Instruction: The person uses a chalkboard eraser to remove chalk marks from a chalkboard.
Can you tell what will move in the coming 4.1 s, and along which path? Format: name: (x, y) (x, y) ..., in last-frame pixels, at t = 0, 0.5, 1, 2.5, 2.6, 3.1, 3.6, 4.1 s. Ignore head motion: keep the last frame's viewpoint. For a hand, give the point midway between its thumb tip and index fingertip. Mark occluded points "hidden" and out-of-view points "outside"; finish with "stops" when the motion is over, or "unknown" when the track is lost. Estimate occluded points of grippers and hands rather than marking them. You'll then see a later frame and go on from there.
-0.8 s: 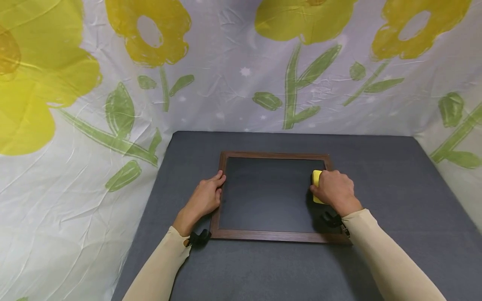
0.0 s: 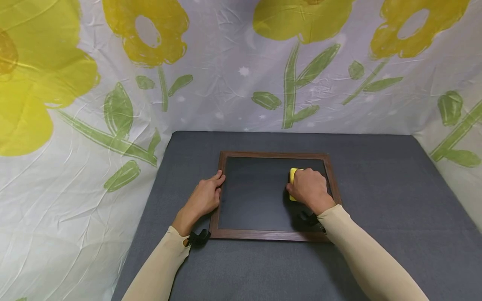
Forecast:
yellow chalkboard eraser: (297, 185) (279, 184) (262, 184) (232, 186) (232, 186) (233, 186) (239, 186) (252, 185)
right hand: (290, 186) (272, 185) (255, 186) (225, 185) (225, 185) (225, 186) (231, 185) (244, 184)

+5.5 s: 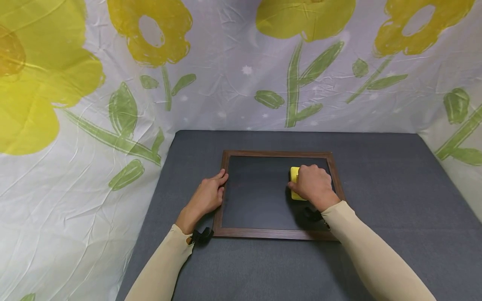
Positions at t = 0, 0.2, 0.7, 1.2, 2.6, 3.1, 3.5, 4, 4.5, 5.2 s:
yellow chalkboard eraser: (297, 183) (304, 184) (318, 184) (325, 185) (308, 182) (292, 181) (279, 180) (266, 179) (255, 179) (242, 173)
right hand: (292, 182) (298, 183) (312, 185) (320, 186) (301, 184) (285, 182) (272, 182) (259, 181) (249, 181) (239, 172)

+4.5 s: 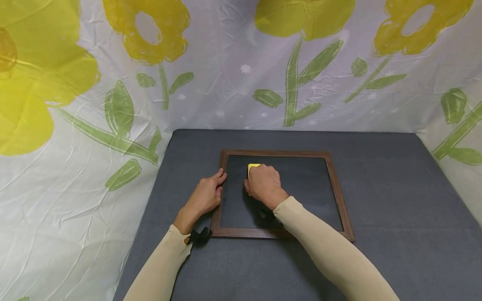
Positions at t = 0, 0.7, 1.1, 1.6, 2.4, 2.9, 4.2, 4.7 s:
yellow chalkboard eraser: (254, 179) (241, 173) (239, 174) (238, 177) (239, 187) (247, 192) (280, 196) (298, 194)
right hand: (247, 181) (237, 172) (233, 173) (231, 177) (235, 188) (243, 192) (273, 199) (292, 196)

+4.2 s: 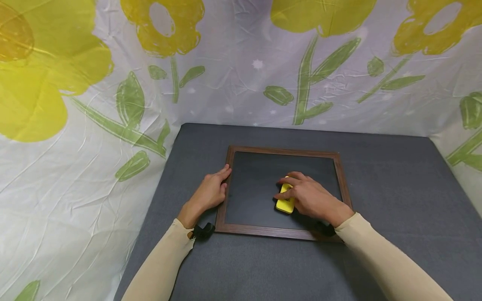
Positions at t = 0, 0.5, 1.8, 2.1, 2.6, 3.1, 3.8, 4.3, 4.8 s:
yellow chalkboard eraser: (287, 196) (305, 194) (323, 187) (325, 184) (324, 190) (322, 196) (306, 191) (372, 174) (377, 198)
right hand: (279, 198) (299, 196) (317, 188) (319, 184) (320, 189) (318, 203) (301, 193) (364, 175) (374, 194)

